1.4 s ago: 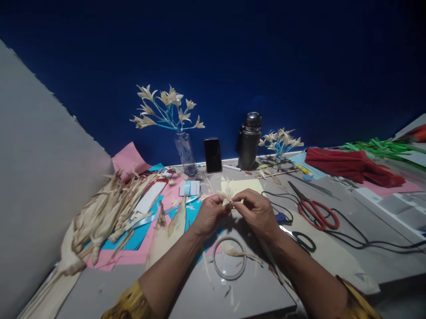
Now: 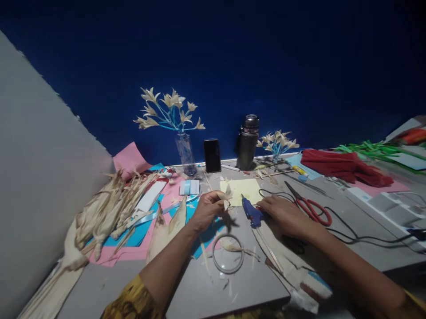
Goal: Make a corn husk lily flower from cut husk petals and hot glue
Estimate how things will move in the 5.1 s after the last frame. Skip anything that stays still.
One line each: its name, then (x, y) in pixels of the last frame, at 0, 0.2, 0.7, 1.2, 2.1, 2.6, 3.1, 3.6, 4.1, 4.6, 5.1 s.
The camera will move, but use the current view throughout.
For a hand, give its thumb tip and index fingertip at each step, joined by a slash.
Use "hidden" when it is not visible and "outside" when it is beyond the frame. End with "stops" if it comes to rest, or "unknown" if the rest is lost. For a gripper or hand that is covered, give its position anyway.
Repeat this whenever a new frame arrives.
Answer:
corn husk lily flower: (226, 196) (223, 192) (219, 190) (223, 190) (227, 194) (229, 195) (227, 194) (220, 190) (220, 191) stops
blue hot glue gun: (252, 213) (251, 212) (260, 205) (267, 176) (252, 180) (250, 183) (249, 184) (255, 195) (252, 198) stops
left hand: (228, 203)/(226, 203) (227, 201)/(225, 201) (226, 196)/(222, 198) (228, 199)/(225, 198) (232, 202)/(229, 202) (230, 201)/(229, 201) (229, 199)/(226, 201) (222, 196)/(220, 196) (221, 196)/(220, 198) (223, 198)/(221, 198) (224, 199)/(222, 198)
right hand: (269, 215)/(262, 215) (268, 217)/(262, 215) (271, 214)/(261, 205) (256, 188)/(259, 192) (240, 188)/(242, 191) (238, 194)/(240, 194) (238, 194)/(240, 195) (246, 205)/(248, 206) (244, 207)/(250, 210) (243, 210)/(251, 212) (242, 209)/(255, 213)

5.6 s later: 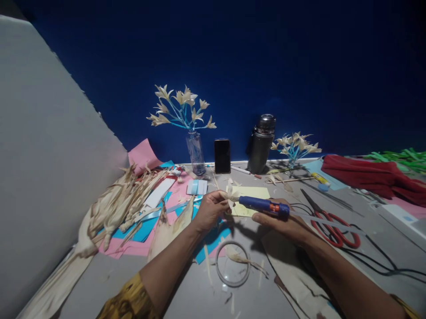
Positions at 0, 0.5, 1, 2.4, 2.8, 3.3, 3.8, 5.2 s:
corn husk lily flower: (228, 194) (226, 191) (229, 193) (223, 189) (220, 186) (233, 195) (238, 197) (241, 201)
blue hot glue gun: (265, 206) (267, 206) (264, 208) (272, 207) (254, 219) (249, 228) stops
left hand: (232, 204)/(231, 201) (231, 203)/(228, 198) (234, 204)/(232, 200) (230, 199)/(224, 203) (225, 196)/(218, 201) (240, 206)/(237, 201) (243, 207)/(237, 206) (241, 206)/(239, 210)
right hand: (252, 216)/(267, 222) (254, 215)/(267, 219) (250, 217)/(266, 223) (256, 213)/(268, 217) (259, 229)/(259, 220) (244, 203)/(243, 207) (246, 206)/(246, 210) (245, 208)/(244, 210)

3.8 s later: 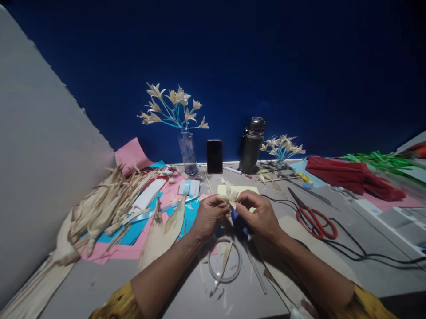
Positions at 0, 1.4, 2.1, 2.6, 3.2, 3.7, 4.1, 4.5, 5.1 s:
corn husk lily flower: (230, 196) (233, 199) (231, 198) (232, 202) (232, 198) (230, 198) (229, 202) (232, 201) (231, 206)
left hand: (234, 205)/(229, 204) (233, 204)/(231, 208) (238, 209)/(236, 206) (236, 209)/(236, 207) (236, 206)/(233, 207) (234, 205)/(227, 209) (236, 209)/(232, 210) stops

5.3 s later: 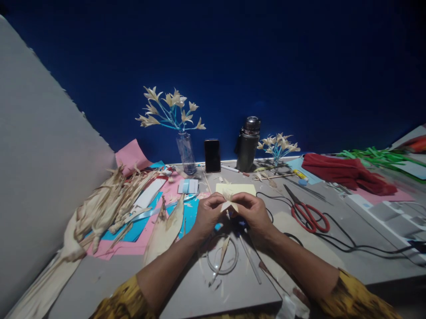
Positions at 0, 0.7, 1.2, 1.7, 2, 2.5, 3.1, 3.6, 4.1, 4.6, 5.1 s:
corn husk lily flower: (229, 203) (232, 203) (229, 202) (229, 201) (229, 200) (229, 203) (230, 203) (228, 208) (228, 212) (230, 204) (232, 208)
left hand: (231, 205)/(230, 208) (233, 207)/(231, 210) (236, 206)/(231, 213) (234, 205)/(235, 212) (232, 205)/(234, 213) (230, 210)/(235, 216) (235, 209)/(232, 208) (235, 212)/(230, 215) (233, 214)/(229, 211) (234, 211)/(231, 209) (236, 217)/(233, 214)
right hand: (230, 207)/(232, 203) (234, 209)/(235, 205) (233, 206)/(235, 205) (234, 205)/(236, 204) (234, 204)/(235, 205) (234, 205)/(235, 206) (235, 204)/(235, 205) (233, 211)/(234, 211) (232, 211)/(237, 211) stops

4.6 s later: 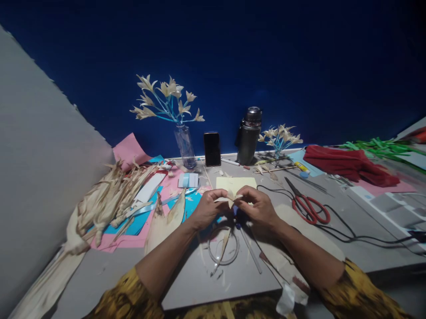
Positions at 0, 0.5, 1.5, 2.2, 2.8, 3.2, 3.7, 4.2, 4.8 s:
right hand: (236, 201)/(239, 202) (239, 199)/(239, 204) (241, 199)/(240, 204) (240, 199)/(240, 206) (243, 191)/(247, 198) (250, 184)/(254, 200) (236, 200)/(235, 201) (235, 199)/(238, 200) (241, 198)/(239, 202)

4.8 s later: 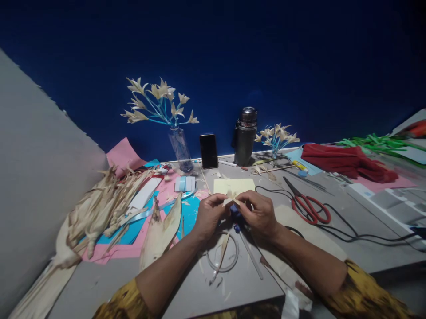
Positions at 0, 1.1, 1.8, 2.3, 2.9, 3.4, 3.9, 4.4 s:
corn husk lily flower: (231, 198) (230, 198) (229, 198) (230, 200) (229, 201) (227, 207) (227, 205) (230, 208)
left hand: (235, 203)/(230, 204) (234, 202)/(228, 209) (232, 206)/(229, 202) (231, 210)/(229, 204) (235, 211)/(231, 213) (233, 215)/(230, 217) (230, 214)/(228, 210) (230, 215)/(229, 209)
right hand: (239, 201)/(237, 205) (234, 200)/(236, 206) (239, 200)/(238, 200) (238, 202)/(236, 203) (239, 205)/(236, 207) (239, 208)/(236, 214) (239, 201)/(237, 204) (236, 203)/(240, 209)

